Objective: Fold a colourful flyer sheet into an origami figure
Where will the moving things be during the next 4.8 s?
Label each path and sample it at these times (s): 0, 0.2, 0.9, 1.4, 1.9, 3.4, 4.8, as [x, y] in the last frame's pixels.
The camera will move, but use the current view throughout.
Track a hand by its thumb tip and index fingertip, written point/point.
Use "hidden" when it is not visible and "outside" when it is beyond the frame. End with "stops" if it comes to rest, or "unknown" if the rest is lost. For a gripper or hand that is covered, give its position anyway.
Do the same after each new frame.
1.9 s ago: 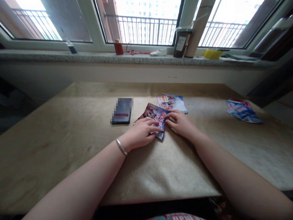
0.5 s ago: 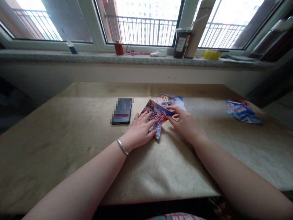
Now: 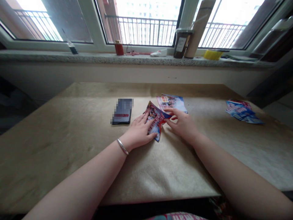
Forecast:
colourful folded flyer sheet: [156, 119] [155, 120] [156, 120] [157, 120] [155, 126] [158, 122] [157, 117]
left hand: [156, 134]/[155, 120] [155, 133]/[153, 118] [155, 143]/[156, 119] [153, 131]/[156, 109] [157, 130]/[158, 110] [160, 125]/[159, 121] [157, 121]/[158, 122]
right hand: [165, 119]/[163, 111] [165, 122]/[161, 114] [166, 120]/[165, 114] [166, 119]/[165, 110] [163, 126]/[159, 116] [162, 124]/[159, 121] [164, 121]/[160, 121]

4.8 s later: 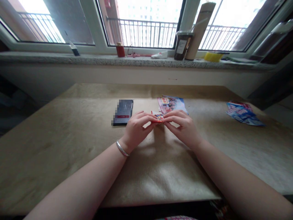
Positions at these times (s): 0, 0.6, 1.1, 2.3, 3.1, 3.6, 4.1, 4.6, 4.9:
left hand: [158, 123]/[159, 123] [156, 123]/[157, 123] [157, 124]/[157, 126] [159, 126]/[157, 128] stops
right hand: [165, 123]/[161, 123] [166, 122]/[163, 121] [165, 124]/[163, 125] [163, 126]/[162, 128] stops

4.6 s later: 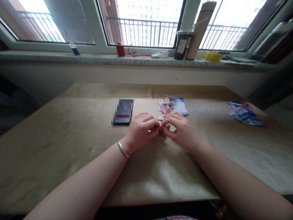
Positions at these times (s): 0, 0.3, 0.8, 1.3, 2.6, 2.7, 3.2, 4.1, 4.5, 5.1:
colourful folded flyer sheet: [161, 122] [160, 122] [161, 123] [161, 123] [160, 121] [160, 121] [160, 119] [156, 114] [156, 116] [159, 115]
left hand: [159, 127]/[158, 129] [158, 126]/[158, 128] [158, 126]/[158, 128] [157, 126]/[158, 128] [158, 124]/[158, 126] [158, 124]/[158, 126] [153, 119]/[154, 119] [152, 120]/[156, 119] [147, 120]/[156, 116] [150, 122]/[158, 118]
right hand: [164, 127]/[163, 128] [163, 127]/[162, 128] [164, 126]/[163, 127] [165, 125]/[164, 127] [166, 125]/[163, 125] [166, 124]/[163, 125] [169, 120]/[167, 121] [162, 128]/[158, 123] [167, 123]/[164, 111] [166, 123]/[164, 123]

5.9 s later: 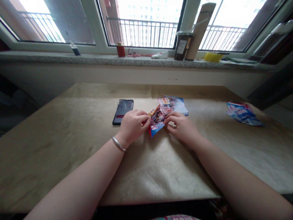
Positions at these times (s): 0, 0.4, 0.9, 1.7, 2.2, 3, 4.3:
left hand: [150, 120]/[150, 122] [148, 121]/[145, 123] [156, 129]/[159, 130] [158, 135]/[160, 137] [157, 135]/[160, 135] [156, 137]/[161, 136] [156, 137]/[155, 124]
right hand: [168, 125]/[165, 126] [168, 126]/[165, 127] [168, 125]/[166, 125] [167, 127]/[164, 126] [164, 124]/[163, 124] [166, 119]/[167, 119] [168, 122]/[167, 123]

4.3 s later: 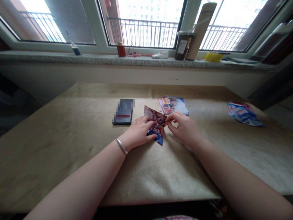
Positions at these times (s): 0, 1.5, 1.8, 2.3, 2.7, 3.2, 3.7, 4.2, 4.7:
colourful folded flyer sheet: [155, 123] [156, 125] [158, 124] [159, 123] [163, 122] [161, 117] [161, 119] [161, 120] [162, 122]
left hand: [157, 137]/[156, 124] [156, 130]/[158, 121] [158, 128]/[158, 121] [160, 124]/[161, 123] [161, 125]/[163, 122] [158, 120]/[157, 120] [156, 120]/[157, 120] [159, 122]/[158, 122] [159, 124]/[159, 125]
right hand: [169, 122]/[167, 123] [165, 127]/[162, 124] [167, 129]/[161, 124] [165, 126]/[163, 124] [168, 123]/[166, 123] [168, 122]/[166, 122] [168, 122]/[167, 121] [168, 123]/[167, 125] [166, 125]/[165, 127]

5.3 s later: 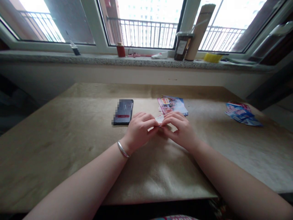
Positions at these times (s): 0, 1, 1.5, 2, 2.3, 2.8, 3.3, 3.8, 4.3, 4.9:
colourful folded flyer sheet: [160, 122] [160, 122] [160, 122] [159, 122] [159, 122] [160, 122] [160, 122] [160, 118] [161, 111] [159, 114]
left hand: [160, 126]/[158, 128] [157, 127]/[155, 130] [156, 127]/[155, 130] [156, 126]/[155, 129] [156, 126]/[155, 129] [155, 125]/[154, 129] [157, 124]/[155, 127] [156, 121]/[156, 118] [156, 122]/[152, 112] [151, 119]/[150, 117]
right hand: [164, 127]/[162, 128] [164, 127]/[163, 128] [165, 126]/[164, 128] [165, 126]/[165, 126] [165, 125]/[165, 126] [166, 125]/[165, 126] [167, 124]/[166, 126] [169, 119]/[167, 121] [172, 113]/[173, 115] [163, 121]/[165, 120]

